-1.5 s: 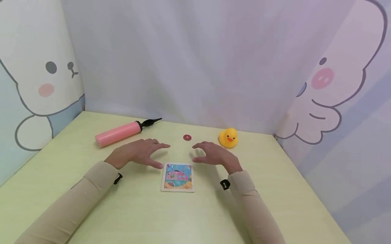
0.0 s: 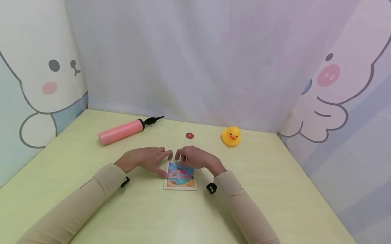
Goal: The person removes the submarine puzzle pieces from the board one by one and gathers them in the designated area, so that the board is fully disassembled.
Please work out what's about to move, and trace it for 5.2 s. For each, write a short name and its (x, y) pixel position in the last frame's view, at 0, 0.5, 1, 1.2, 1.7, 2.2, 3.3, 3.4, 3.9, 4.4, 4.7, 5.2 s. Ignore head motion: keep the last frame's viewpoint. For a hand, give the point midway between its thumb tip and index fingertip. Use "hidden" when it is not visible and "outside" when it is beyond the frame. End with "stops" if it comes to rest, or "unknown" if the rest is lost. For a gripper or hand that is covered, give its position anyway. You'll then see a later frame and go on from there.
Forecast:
blue and purple corner puzzle piece: (173, 165) (173, 165) (173, 165) (173, 165) (173, 165) (173, 163) (174, 162) (176, 161) (184, 155) (192, 152) (197, 153) (201, 156)
right hand: (176, 165) (174, 169) (174, 170) (174, 170) (174, 168) (175, 167) (174, 160) (176, 160) (184, 154) (193, 152) (198, 152) (203, 154)

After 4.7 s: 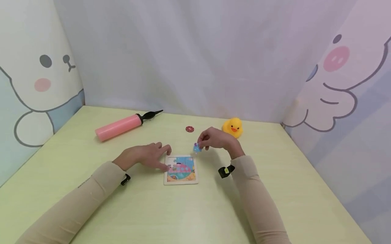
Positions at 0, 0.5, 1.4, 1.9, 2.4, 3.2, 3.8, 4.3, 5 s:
blue and purple corner puzzle piece: (197, 148) (201, 151) (210, 154) (210, 155) (210, 157) stops
right hand: (199, 147) (203, 149) (210, 153) (210, 152) (210, 153) (212, 155) (204, 155) (195, 156) (186, 160)

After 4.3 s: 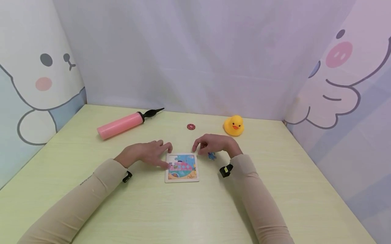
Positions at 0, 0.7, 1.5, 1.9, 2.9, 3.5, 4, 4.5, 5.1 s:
blue edge puzzle piece with periscope: (182, 158) (182, 158) (182, 158) (182, 158) (182, 157) (182, 157) (182, 159) (188, 156) (197, 153)
right hand: (196, 154) (187, 158) (184, 160) (185, 161) (185, 161) (184, 160) (183, 158) (189, 154) (200, 152)

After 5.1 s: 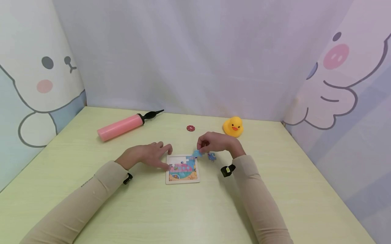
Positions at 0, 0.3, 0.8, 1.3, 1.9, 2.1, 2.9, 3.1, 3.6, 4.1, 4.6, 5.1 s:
blue edge puzzle piece with periscope: (197, 154) (202, 153) (210, 151) (217, 152) (222, 155) stops
right hand: (200, 153) (205, 151) (213, 151) (220, 151) (225, 153) (226, 154) (219, 151) (214, 151) (203, 154) (196, 159) (195, 160) (195, 164)

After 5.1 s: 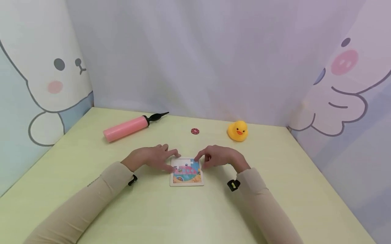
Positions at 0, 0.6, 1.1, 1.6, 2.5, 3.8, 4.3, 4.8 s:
light blue corner puzzle piece: (195, 163) (195, 163) (195, 162) (195, 161) (212, 155) (240, 156) (244, 161) (243, 161)
right hand: (198, 167) (197, 167) (196, 166) (197, 164) (213, 154) (242, 155) (245, 159) (245, 159)

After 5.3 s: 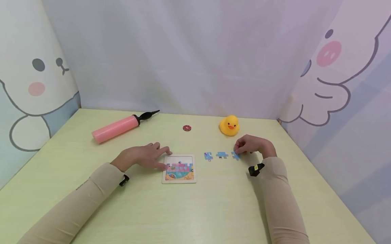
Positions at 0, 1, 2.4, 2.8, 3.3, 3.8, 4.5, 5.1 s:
right hand: (238, 153) (228, 146) (193, 157) (180, 165) (176, 172) (176, 173) (175, 169) (175, 169)

